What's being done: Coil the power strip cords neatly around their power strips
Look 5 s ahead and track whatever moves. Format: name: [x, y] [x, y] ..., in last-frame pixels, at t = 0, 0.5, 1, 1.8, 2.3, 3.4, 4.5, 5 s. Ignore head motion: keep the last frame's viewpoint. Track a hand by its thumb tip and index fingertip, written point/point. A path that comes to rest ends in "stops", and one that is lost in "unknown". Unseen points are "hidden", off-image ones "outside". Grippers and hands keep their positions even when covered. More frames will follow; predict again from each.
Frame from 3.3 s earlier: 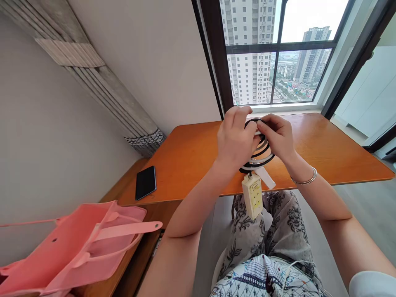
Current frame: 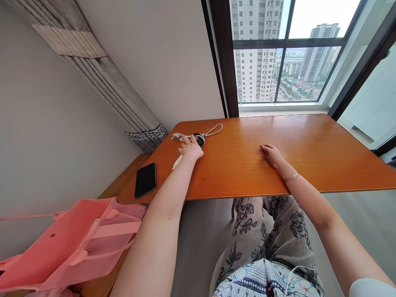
left hand: [202, 153]/[190, 136] [220, 145]/[211, 132] [239, 148]/[239, 143] [240, 150]/[240, 145] [243, 154]/[245, 154] [243, 154]/[245, 154] [202, 146]/[187, 131] [198, 151]/[184, 144]
right hand: [259, 146]/[260, 147] [260, 146]/[260, 147] [265, 142]/[262, 145] [254, 160]/[252, 161] stops

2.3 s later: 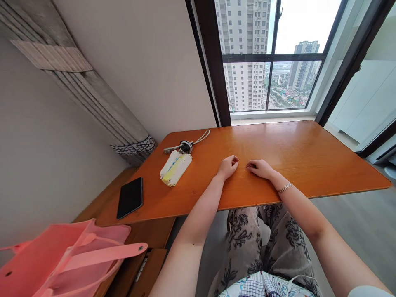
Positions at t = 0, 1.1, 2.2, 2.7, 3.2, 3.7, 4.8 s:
bundle of white and yellow power strips with tangled cords: [179, 162] [179, 162] [179, 162] [181, 161] [205, 157] [252, 165] [251, 170]
left hand: [237, 163]/[238, 162] [237, 162]/[238, 163] [194, 157]/[178, 142] [190, 162]/[175, 155] [213, 157]/[202, 148] [249, 176]/[249, 161] [251, 174]/[246, 159]
right hand: [248, 169]/[246, 169] [248, 169]/[246, 169] [248, 169]/[246, 169] [248, 169]/[246, 169] [248, 160]/[247, 163] [265, 143]/[257, 149] [263, 147]/[262, 149]

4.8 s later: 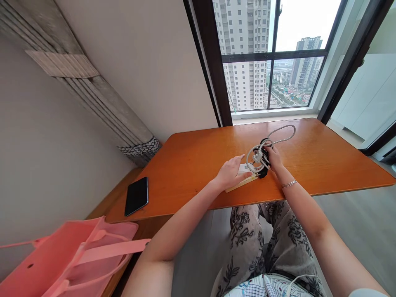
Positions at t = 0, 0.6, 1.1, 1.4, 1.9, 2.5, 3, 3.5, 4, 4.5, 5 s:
left hand: [252, 172]/[247, 158] [257, 157]/[253, 159] [248, 169]/[243, 173] [234, 181]/[230, 185] [224, 191]/[222, 196] [255, 158]/[252, 146] [253, 162]/[256, 150] [250, 159]/[254, 147] [250, 156]/[250, 151] [252, 156]/[251, 152] [252, 161]/[252, 159]
right hand: [263, 145]/[262, 147] [264, 145]/[264, 149] [266, 145]/[266, 143] [268, 145]/[275, 138] [268, 148]/[276, 136] [267, 148]/[274, 136] [267, 145]/[272, 132] [266, 143]/[268, 145] [266, 145]/[267, 138] [263, 146]/[264, 146] [262, 146]/[265, 148]

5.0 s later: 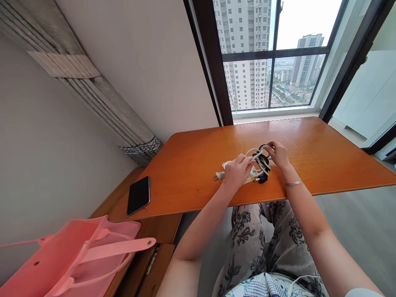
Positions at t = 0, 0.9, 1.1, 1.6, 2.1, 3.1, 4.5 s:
left hand: [253, 160]/[252, 158] [232, 164]/[233, 162] [228, 163]/[228, 161] [219, 160]/[219, 158] [208, 150]/[208, 151] [217, 145]/[216, 142] [255, 148]/[254, 146]

